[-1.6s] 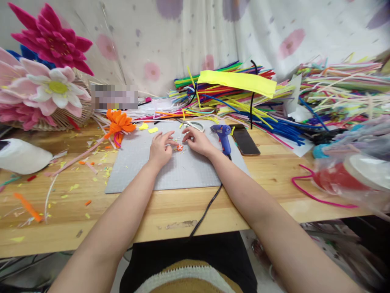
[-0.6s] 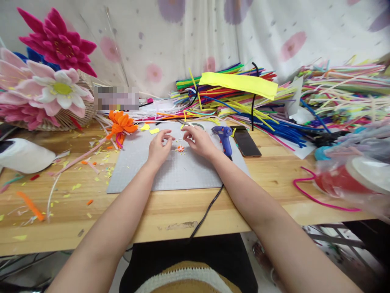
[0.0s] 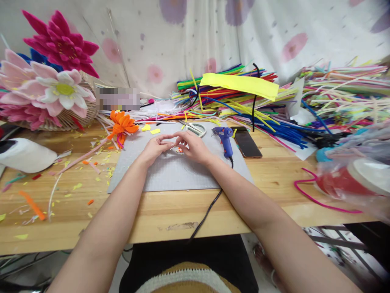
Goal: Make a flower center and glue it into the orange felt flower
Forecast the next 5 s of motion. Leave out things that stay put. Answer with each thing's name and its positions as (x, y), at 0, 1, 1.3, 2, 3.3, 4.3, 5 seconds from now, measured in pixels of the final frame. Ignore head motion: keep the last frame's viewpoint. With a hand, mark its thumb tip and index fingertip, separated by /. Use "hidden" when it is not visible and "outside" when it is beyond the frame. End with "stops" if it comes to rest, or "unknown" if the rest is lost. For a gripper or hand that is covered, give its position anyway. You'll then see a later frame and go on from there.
left hand: (177, 144)/(175, 137) (180, 148)/(175, 136) (181, 148)/(175, 135) (172, 142)/(173, 130) (171, 151)/(181, 135) (163, 145)/(168, 130) (161, 144)/(164, 130)
right hand: (179, 145)/(171, 137) (179, 147)/(177, 134) (179, 148)/(176, 133) (187, 140)/(190, 132) (184, 145)/(186, 137) (190, 142)/(187, 133) (186, 140)/(182, 135)

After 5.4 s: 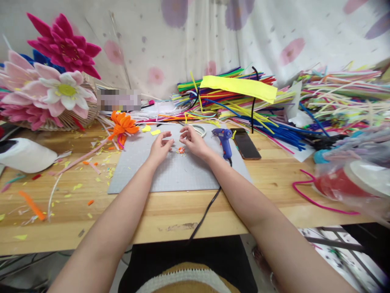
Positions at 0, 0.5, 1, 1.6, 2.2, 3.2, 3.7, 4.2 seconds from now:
left hand: (173, 139)/(171, 132) (169, 140)/(166, 132) (174, 142)/(173, 134) (169, 142)/(170, 133) (174, 140)/(171, 131) (177, 148)/(176, 139) stops
right hand: (181, 140)/(181, 133) (182, 138)/(183, 130) (181, 141)/(178, 133) (182, 139)/(182, 134) (181, 142)/(182, 138) (190, 147)/(182, 139) (188, 149)/(179, 143) (188, 148)/(179, 144)

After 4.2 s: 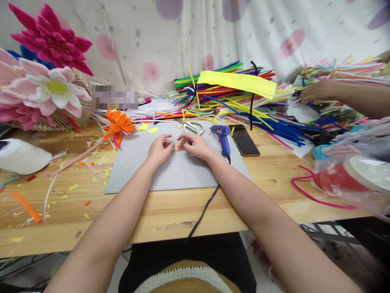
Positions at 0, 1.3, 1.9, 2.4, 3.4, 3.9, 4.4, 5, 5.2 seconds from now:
long yellow felt strip: (238, 81) (238, 81) (238, 81) (238, 81) (238, 81) (238, 81) (224, 124) (227, 128) (227, 128)
bundle of red, blue and yellow pipe cleaners: (250, 108) (250, 108) (250, 108) (250, 108) (245, 125) (244, 125) (243, 119) (241, 116) (246, 112)
left hand: (174, 145)/(173, 137) (166, 145)/(170, 131) (168, 133)/(160, 127) (178, 136)/(169, 133) (159, 133)/(152, 131) stops
right hand: (186, 146)/(177, 141) (187, 144)/(179, 140) (189, 137)/(184, 130) (177, 136)/(181, 127) (242, 122)/(246, 126) (210, 118)/(212, 123) (211, 112)/(215, 114) (216, 112)/(218, 114) (218, 117)/(219, 122)

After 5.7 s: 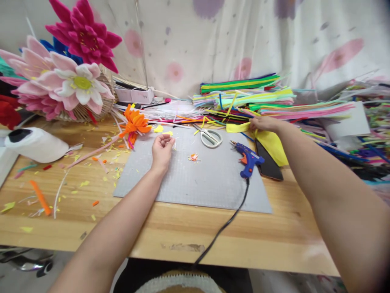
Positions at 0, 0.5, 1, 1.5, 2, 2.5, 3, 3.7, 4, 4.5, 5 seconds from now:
long yellow felt strip: (259, 133) (258, 133) (282, 143) stops
left hand: (174, 139)/(169, 136) (174, 139)/(169, 136) (178, 140)/(172, 137) (187, 150)/(184, 144) (182, 151)/(183, 144) (190, 151)/(188, 138) (194, 153)/(195, 142) (191, 148)/(185, 138) (192, 150)/(186, 138) (192, 149)/(186, 138) (192, 152)/(187, 141)
right hand: (249, 120)/(249, 130) (251, 129)/(250, 131) (219, 131)/(219, 130) (195, 150)/(197, 144) (199, 145)/(203, 140) (196, 150)/(197, 146) (191, 150)/(194, 146) (193, 151)/(195, 143) (194, 151)/(197, 143) (199, 153)/(199, 146) (206, 151)/(204, 141)

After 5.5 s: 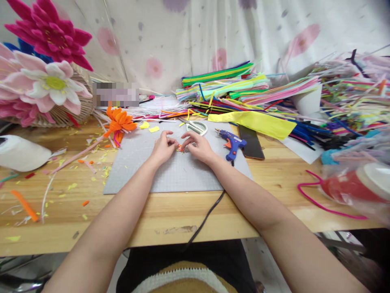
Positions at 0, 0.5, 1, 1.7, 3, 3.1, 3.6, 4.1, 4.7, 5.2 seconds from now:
left hand: (178, 145)/(173, 134) (178, 146)/(174, 133) (178, 145)/(174, 132) (178, 144)/(174, 131) (167, 145)/(168, 134) (166, 145)/(168, 136) (166, 141)/(167, 132) (173, 143)/(174, 133) (165, 142)/(164, 129) (168, 150)/(177, 127)
right hand: (190, 147)/(181, 139) (190, 147)/(182, 139) (190, 147)/(181, 140) (190, 144)/(181, 141) (198, 137)/(192, 131) (198, 137)/(194, 131) (192, 138)/(189, 132) (173, 140)/(177, 136) (188, 135)/(188, 130) (183, 140)/(181, 135)

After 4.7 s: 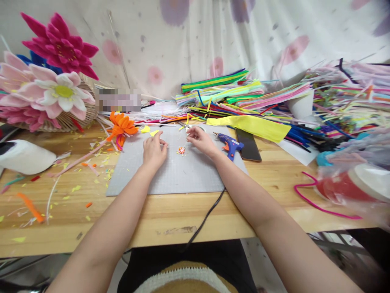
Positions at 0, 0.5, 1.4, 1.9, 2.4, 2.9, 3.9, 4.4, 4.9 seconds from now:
left hand: (165, 146)/(165, 133) (169, 153)/(177, 131) (170, 157)/(182, 135) (169, 157)/(182, 135) (166, 146)/(166, 137) (165, 146)/(169, 138) (170, 137)/(168, 134) (180, 146)/(176, 138) (178, 145)/(176, 138)
right hand: (187, 139)/(187, 134) (183, 143)/(180, 139) (182, 144)/(179, 141) (186, 139)/(181, 135) (196, 136)/(191, 131) (195, 137)/(190, 132) (174, 145)/(178, 134) (180, 146)/(179, 137) (183, 147)/(179, 141)

